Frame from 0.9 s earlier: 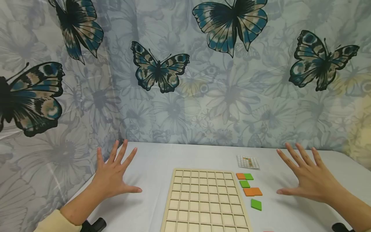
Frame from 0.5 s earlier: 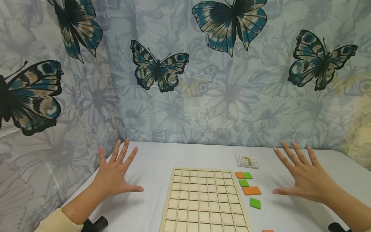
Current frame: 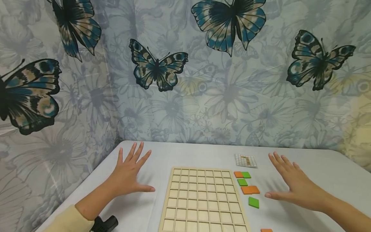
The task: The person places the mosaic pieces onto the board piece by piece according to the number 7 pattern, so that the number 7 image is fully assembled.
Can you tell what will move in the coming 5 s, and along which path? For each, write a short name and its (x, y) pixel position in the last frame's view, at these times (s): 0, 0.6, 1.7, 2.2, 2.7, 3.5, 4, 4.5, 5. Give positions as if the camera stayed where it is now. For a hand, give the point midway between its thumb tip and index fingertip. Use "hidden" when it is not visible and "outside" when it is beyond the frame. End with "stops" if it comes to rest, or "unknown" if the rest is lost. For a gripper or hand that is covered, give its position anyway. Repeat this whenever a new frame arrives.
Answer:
orange square tile: (267, 230) (267, 230) (267, 230) (267, 230) (266, 230) (257, 215) (239, 197) (230, 191) (215, 180)
left hand: (158, 170) (178, 180) (180, 189) stops
right hand: (275, 173) (271, 191) (274, 226) (274, 230) outside (265, 216) (248, 199) (237, 194) (222, 183)

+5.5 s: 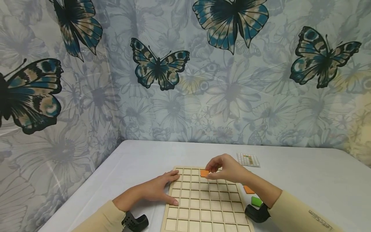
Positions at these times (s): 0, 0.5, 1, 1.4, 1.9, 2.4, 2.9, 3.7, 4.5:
orange square tile: (205, 173) (195, 171) (191, 169) (193, 173) (195, 176) stops
right hand: (211, 177) (201, 174) (197, 173) (199, 175) (201, 179) (201, 180) (201, 179) (208, 173) (236, 185)

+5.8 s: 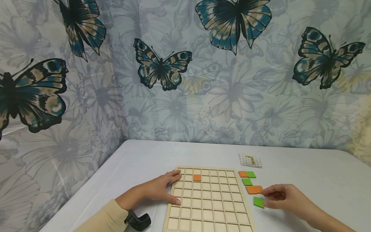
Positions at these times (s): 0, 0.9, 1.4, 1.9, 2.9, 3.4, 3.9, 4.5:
green square tile: (259, 202) (258, 202) (260, 201) (252, 193) (233, 176) (221, 173) (211, 169) (205, 170)
right hand: (269, 199) (267, 205) (269, 205) (260, 197) (239, 180) (227, 175) (218, 171) (212, 173)

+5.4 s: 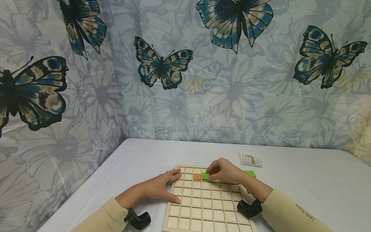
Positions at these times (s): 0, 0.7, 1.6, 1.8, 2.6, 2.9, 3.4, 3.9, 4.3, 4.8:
right hand: (212, 178) (212, 179) (212, 176) (213, 176) (233, 178) (239, 179) (253, 182) (257, 188) (255, 191) (255, 191)

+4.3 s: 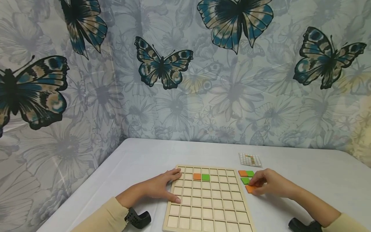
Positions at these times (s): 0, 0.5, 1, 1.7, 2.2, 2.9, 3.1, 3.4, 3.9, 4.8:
orange square tile: (250, 189) (251, 188) (244, 182) (230, 177) (221, 174) (214, 172) (212, 174) (213, 177) stops
right hand: (255, 191) (255, 191) (249, 184) (235, 179) (225, 177) (219, 175) (217, 177) (218, 179) stops

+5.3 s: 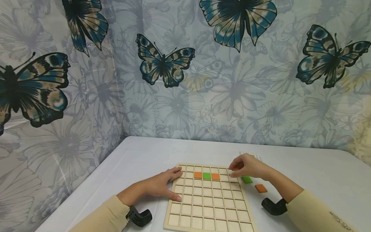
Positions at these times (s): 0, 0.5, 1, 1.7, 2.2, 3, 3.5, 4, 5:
green square tile: (247, 180) (247, 180) (247, 179) (247, 180) (248, 181) (246, 177) (239, 176) (228, 176) (218, 182)
right hand: (235, 175) (245, 179) (252, 182) (253, 183) (253, 184) (252, 180) (245, 180) (234, 180) (223, 183)

